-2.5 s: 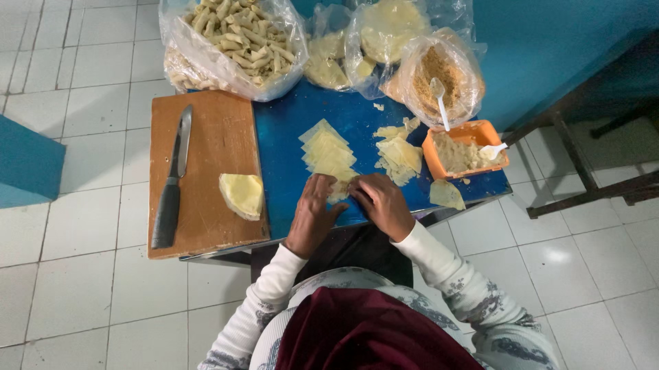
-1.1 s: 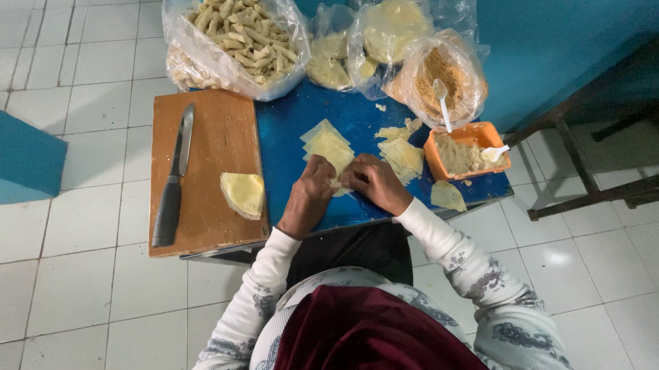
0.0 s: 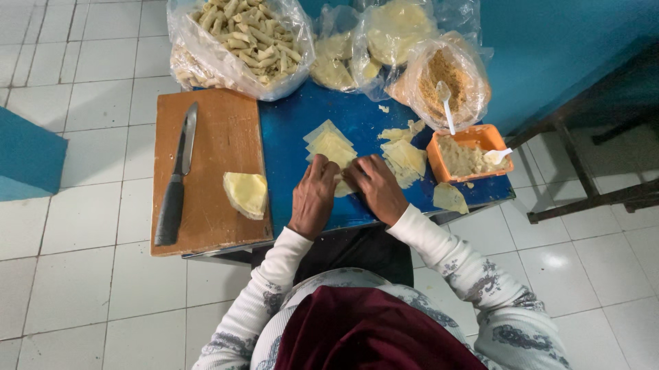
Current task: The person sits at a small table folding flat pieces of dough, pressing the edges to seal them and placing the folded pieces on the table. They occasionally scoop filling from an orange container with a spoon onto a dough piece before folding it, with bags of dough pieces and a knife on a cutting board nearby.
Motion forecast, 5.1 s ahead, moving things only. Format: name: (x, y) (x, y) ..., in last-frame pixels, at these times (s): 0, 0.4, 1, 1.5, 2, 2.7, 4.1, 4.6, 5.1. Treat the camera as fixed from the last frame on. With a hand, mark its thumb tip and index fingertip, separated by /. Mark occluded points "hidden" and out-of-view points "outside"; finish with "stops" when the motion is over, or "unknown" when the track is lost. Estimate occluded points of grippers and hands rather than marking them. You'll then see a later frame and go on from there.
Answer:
thin yellow dough wrapper: (341, 175) (335, 168) (341, 166) (346, 159) (336, 177) (343, 186) (297, 104) (355, 187) (354, 186)
left hand: (335, 180)/(335, 171) (329, 181)/(327, 165) (343, 207)/(344, 184) (344, 191)/(330, 170) (341, 187)/(331, 179) (343, 191)/(341, 191) (302, 176)/(318, 168) (353, 188)/(357, 185) (354, 194)/(353, 184)
right hand: (359, 181)/(351, 166) (355, 176)/(342, 161) (348, 172)/(338, 162) (356, 164)/(353, 153) (343, 174)/(334, 165) (348, 177)/(345, 184) (305, 93)/(294, 59) (433, 165)/(429, 145) (447, 183)/(450, 177)

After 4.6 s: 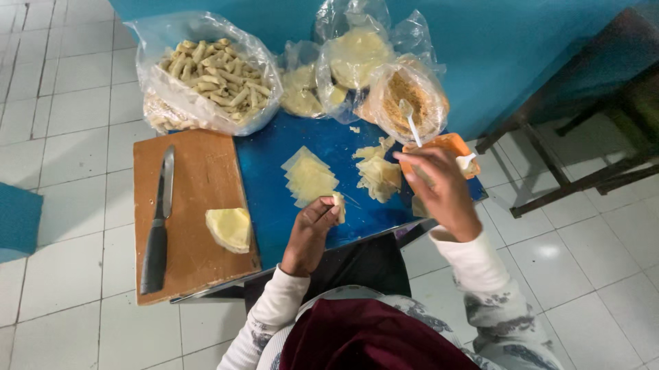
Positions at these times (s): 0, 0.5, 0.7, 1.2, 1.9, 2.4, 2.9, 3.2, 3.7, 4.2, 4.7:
thin yellow dough wrapper: (339, 207) (338, 206) (338, 204) (321, 198) (319, 205) (311, 194) hidden hidden hidden hidden hidden
left hand: (336, 208)/(340, 205) (338, 214)/(336, 204) (339, 209)/(336, 202) (326, 205)/(323, 196) (326, 209)/(322, 204) (312, 211)/(310, 206) (313, 216)/(305, 208) (317, 216)/(309, 205) (313, 218)/(307, 209) (308, 219)/(303, 211) (307, 219)/(300, 208)
right hand: (409, 177)/(402, 159) (426, 192)/(428, 185) (413, 201)/(414, 182) (344, 212)/(330, 195) (332, 212)/(328, 201) (322, 197)/(324, 167) (363, 123)/(363, 94) (440, 205)/(442, 178) (447, 192)/(442, 190) (420, 142)/(429, 127) (437, 127)/(433, 121)

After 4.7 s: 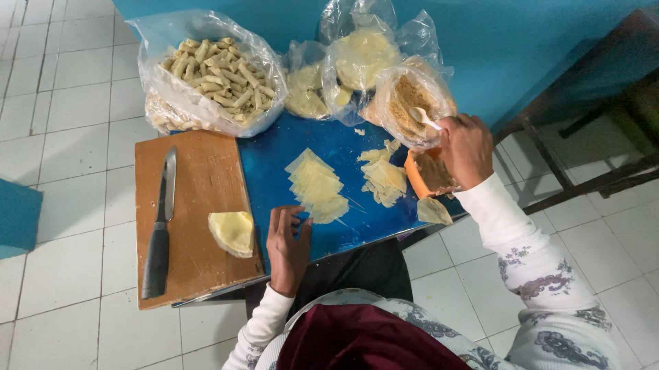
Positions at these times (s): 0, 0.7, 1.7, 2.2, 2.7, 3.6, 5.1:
white plastic spoon: (427, 120) (423, 125) (345, 202) (417, 125) (429, 114) stops
left hand: (309, 222)/(302, 211) (314, 219)/(302, 212) (318, 214)/(315, 212) (330, 222)/(321, 208) (312, 215)/(313, 208) (328, 219)/(320, 205) (327, 226)/(326, 227)
right hand: (442, 130)/(439, 124) (439, 139)/(436, 133) (376, 200)/(363, 195) (443, 141)/(437, 124) (357, 201)/(353, 193) (346, 218)/(340, 207) (338, 234)/(335, 226)

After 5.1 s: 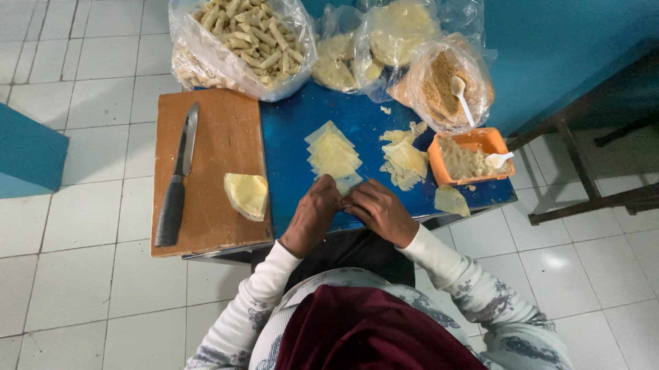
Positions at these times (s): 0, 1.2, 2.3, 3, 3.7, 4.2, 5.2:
thin yellow dough wrapper: (345, 191) (347, 206) (345, 209) (342, 204) hidden hidden hidden
left hand: (338, 203)/(338, 203) (345, 216)/(344, 206) (341, 221)/(341, 212) (332, 211)/(340, 200) (325, 189)/(314, 177) (325, 181)/(320, 179) (325, 172)/(319, 166)
right hand: (349, 212)/(347, 204) (355, 211)/(352, 204) (357, 217)/(352, 209) (361, 216)/(346, 202) (332, 44)/(319, 31) (462, 114)/(464, 106) (451, 99)/(454, 97)

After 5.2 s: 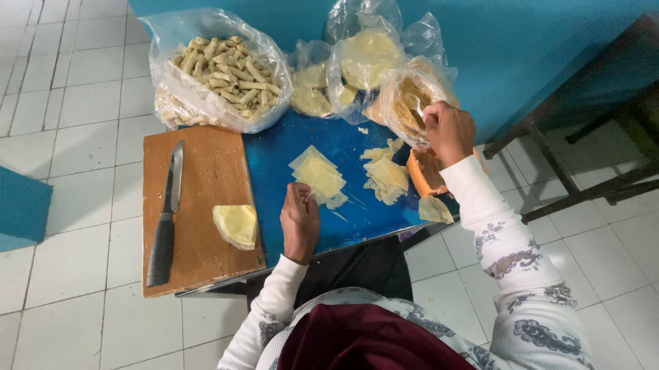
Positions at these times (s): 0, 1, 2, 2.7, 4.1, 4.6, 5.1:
white plastic spoon: (421, 111) (340, 193) (418, 101) (418, 108) stops
left hand: (312, 195)/(306, 190) (312, 200)/(303, 185) (326, 207)/(317, 188) (327, 210)/(322, 191) (323, 192)/(319, 193) (321, 184)/(320, 185) (315, 186)/(315, 186)
right hand: (424, 114)/(426, 112) (354, 193)/(351, 188) (414, 111)/(413, 105) (346, 195)/(350, 189) (330, 194)/(332, 186) (329, 190)/(333, 181) (339, 195)/(329, 182)

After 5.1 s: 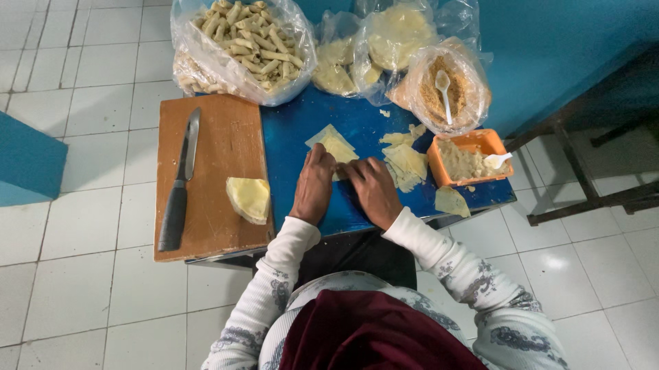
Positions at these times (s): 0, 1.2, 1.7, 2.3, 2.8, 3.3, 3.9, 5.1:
white plastic spoon: (445, 95) (445, 95) (445, 95) (445, 95) (445, 95) (445, 95) (445, 95) (458, 91)
thin yellow dough wrapper: (340, 170) (347, 139) (344, 156) hidden hidden hidden (300, 25) hidden
left hand: (329, 167)/(329, 167) (351, 207)/(351, 181) (348, 203)/(341, 198) (345, 200)/(335, 204) (330, 200)/(334, 182) (337, 199)/(334, 183) (334, 197)/(331, 182) (328, 179)/(315, 171)
right hand: (352, 178)/(343, 164) (349, 140)/(346, 116) (347, 151)/(339, 132) (406, 36)/(394, 41) (334, 85)/(320, 78) (336, 93)/(329, 84) (329, 19)/(317, 5) (471, 95)/(472, 92)

